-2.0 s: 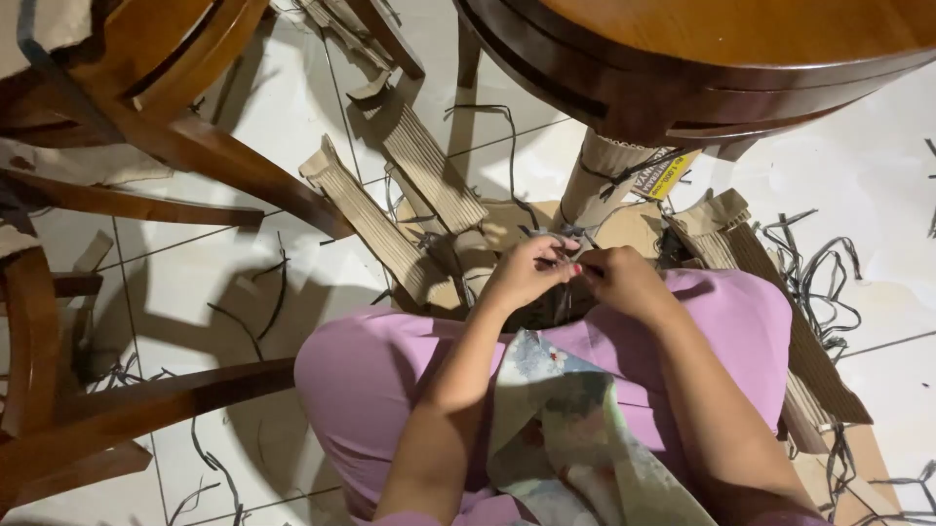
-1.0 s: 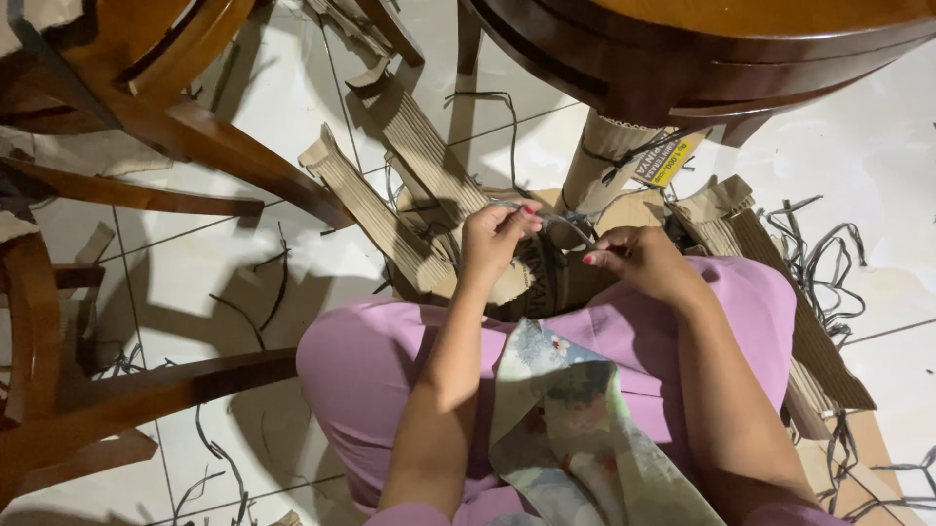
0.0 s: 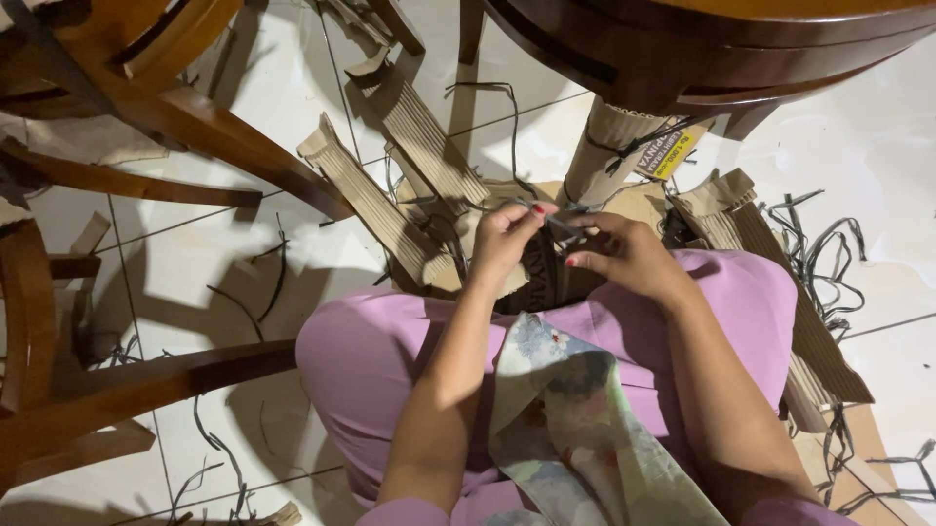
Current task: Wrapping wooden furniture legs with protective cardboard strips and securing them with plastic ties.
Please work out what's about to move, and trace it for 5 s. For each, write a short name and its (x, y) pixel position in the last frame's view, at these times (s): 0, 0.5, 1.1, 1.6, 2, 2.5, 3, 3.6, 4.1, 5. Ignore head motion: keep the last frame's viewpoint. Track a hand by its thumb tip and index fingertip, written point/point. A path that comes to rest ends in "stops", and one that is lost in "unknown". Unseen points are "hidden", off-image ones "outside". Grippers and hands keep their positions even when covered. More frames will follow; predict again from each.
black plastic tie: (563, 219) (570, 226) (635, 174) (608, 164) (557, 195) (545, 213) (544, 231) (554, 226) (545, 205) (550, 216)
left hand: (544, 203)/(549, 208) (536, 207)/(547, 208) (557, 229)/(545, 212) (539, 208)/(527, 195) (551, 200)/(556, 187) (533, 218)/(534, 224) (535, 244)/(539, 254) (541, 239)/(550, 246) (531, 215)/(537, 217) (539, 227)/(552, 210)
right hand: (558, 260)/(559, 218) (610, 248)/(604, 249) (665, 194)/(663, 191) (632, 175)/(631, 177) (610, 190)/(607, 194) (596, 207)/(600, 208) (549, 233)/(592, 209) (553, 217)/(577, 204) (543, 201)/(562, 188) (562, 244)/(561, 239)

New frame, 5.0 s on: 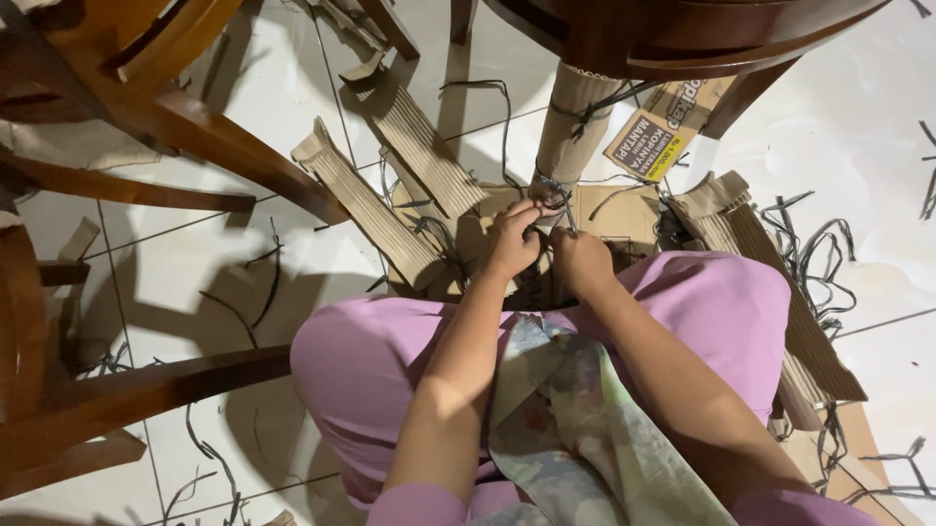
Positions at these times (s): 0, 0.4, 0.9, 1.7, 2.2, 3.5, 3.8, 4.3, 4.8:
left hand: (536, 230)/(549, 213) (536, 224)/(555, 222) (530, 226)/(524, 238) (530, 208)/(526, 204) (543, 214)/(537, 218) (528, 200)/(528, 205) (543, 217)/(543, 218) (547, 215)/(542, 213) (551, 211)/(543, 211)
right hand: (559, 248)/(557, 242) (543, 242)/(547, 242) (554, 222)/(544, 207) (551, 219)/(542, 216) (553, 221)/(546, 218) (574, 217)/(574, 214) (564, 228)/(561, 226) (541, 225)/(552, 221) (549, 221)/(552, 217)

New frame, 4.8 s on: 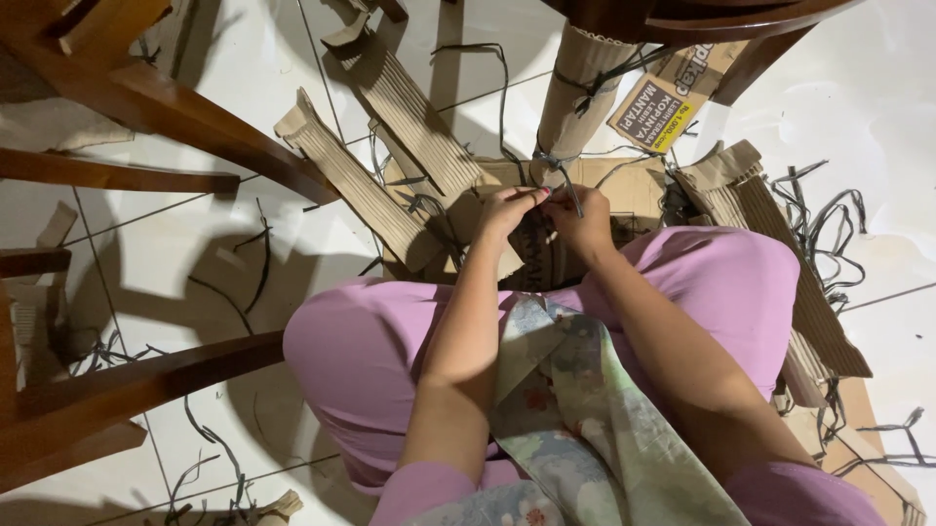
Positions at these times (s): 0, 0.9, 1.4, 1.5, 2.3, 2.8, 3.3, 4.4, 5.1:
round wooden table: (690, 15) (690, 15) (690, 15) (690, 15) (690, 15) (690, 15) (690, 15) outside outside
left hand: (549, 192)/(540, 191) (546, 197)/(538, 194) (540, 198)/(536, 192) (542, 200)/(537, 194) (539, 193)/(538, 186) (538, 187)/(535, 187) (533, 177)/(533, 181) (564, 212)/(569, 212) (618, 235)/(645, 206)
right hand: (547, 203)/(550, 198) (551, 193)/(551, 201) (547, 194)/(547, 201) (546, 196)/(547, 200) (543, 193)/(545, 192) (547, 197)/(546, 194) (578, 189)/(571, 188) (581, 178)/(606, 159) (789, 172)/(776, 149)

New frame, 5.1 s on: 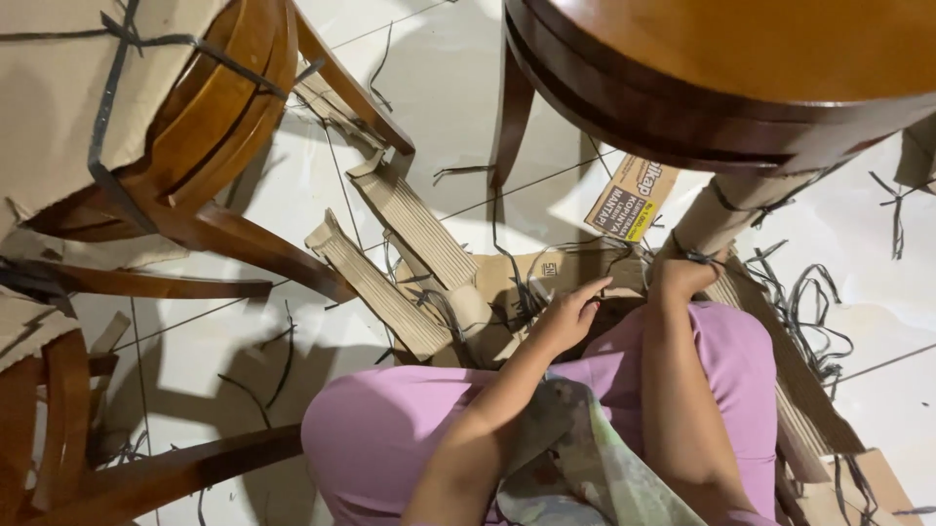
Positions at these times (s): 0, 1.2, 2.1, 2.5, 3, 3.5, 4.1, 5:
round wooden table: (739, 58) (760, 29) (694, 12) (719, 45) (760, 46) (693, 69) (679, 154) (679, 154)
left hand: (590, 308)/(609, 281) (536, 145)/(518, 123) (518, 202)/(493, 196) (557, 224)/(528, 221) (571, 231)/(541, 225) (547, 294)/(525, 251) (442, 321)/(443, 311) (409, 266)/(372, 261)
right hand: (735, 247)/(722, 230) (714, 256)/(716, 253) (686, 218)/(732, 216) (677, 223)/(739, 241) (603, 268)/(603, 266) (529, 288)/(525, 296) (465, 321)/(469, 292) (481, 294)/(482, 293)

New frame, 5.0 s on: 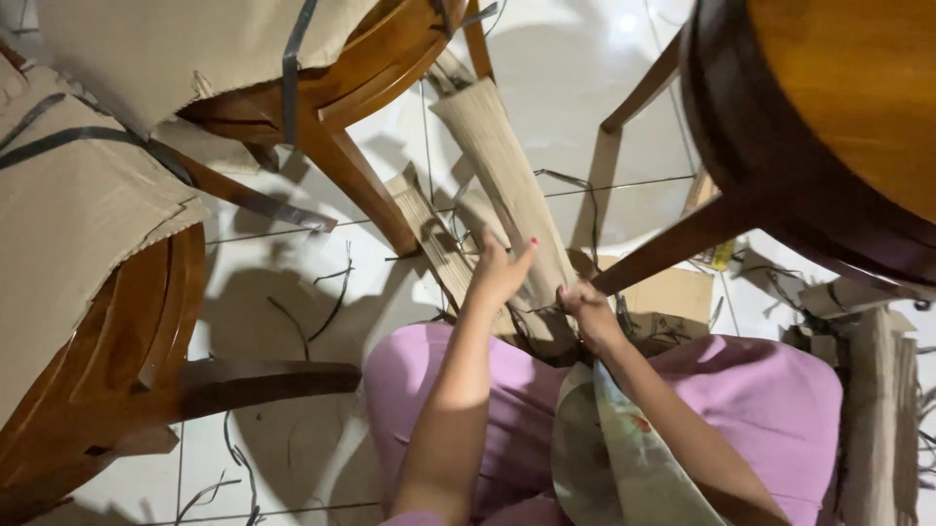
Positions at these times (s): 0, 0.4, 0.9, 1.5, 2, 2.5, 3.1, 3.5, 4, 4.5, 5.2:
corrugated cardboard strip: (507, 190) (596, 245) (701, 250) (712, 255) (708, 256) (685, 251) (675, 252) (677, 252) (680, 244) (697, 259) (707, 259)
long black plastic tie: (591, 197) (591, 197) (591, 197) (601, 211) (624, 224) (626, 324) (682, 277) (679, 273) (676, 268) (672, 263) (682, 262)
left hand: (538, 245)/(488, 229) (610, 283)/(587, 279) (585, 313)/(594, 285) (601, 307)/(602, 308) (584, 343)/(586, 339) (585, 358)/(595, 360) (652, 299)/(613, 235) (638, 279)/(613, 228) (643, 285)/(619, 235) (635, 279)/(633, 233) (573, 334)/(566, 327)
right hand: (559, 287)/(558, 286) (609, 307)/(626, 262) (695, 276)/(706, 281) (698, 276)/(708, 279) (694, 276)/(703, 277) (676, 273)/(683, 270) (669, 279)/(684, 269) (613, 321)/(612, 322) (611, 304)/(611, 303) (684, 290)/(684, 291) (688, 287)/(693, 288)

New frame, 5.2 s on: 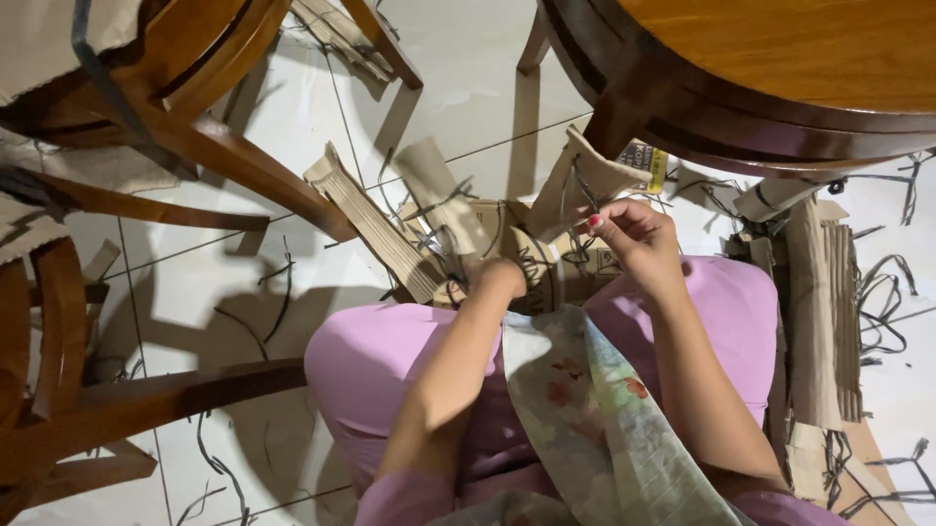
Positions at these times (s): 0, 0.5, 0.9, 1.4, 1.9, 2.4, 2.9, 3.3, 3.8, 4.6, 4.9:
corrugated cardboard strip: (581, 186) (581, 186) (581, 186) (589, 186) (602, 156) (597, 158) (594, 161) (592, 162) (584, 160) (590, 166) (594, 163)
long black plastic tie: (581, 193) (559, 216) (558, 212) (612, 247) (683, 203) (657, 189) (618, 177) (567, 104) (580, 114) (565, 167) (564, 167)
left hand: (512, 287)/(506, 281) (544, 192)/(550, 187) (533, 187)/(534, 180) (568, 211)/(552, 178) (608, 177)/(574, 148) (602, 182)/(560, 164) (599, 182)/(562, 165) (568, 174)/(554, 158) (544, 98)/(566, 96) (547, 185)/(561, 185) (549, 191)/(566, 184)
right hand: (584, 216)/(589, 216) (568, 233)/(568, 229) (584, 237)/(577, 230) (662, 272)/(662, 294) (724, 226)/(704, 225) (685, 186)/(683, 181) (617, 184)/(616, 178) (571, 173)/(615, 149) (574, 155)/(604, 132) (573, 167)/(627, 166) (578, 163)/(638, 154)

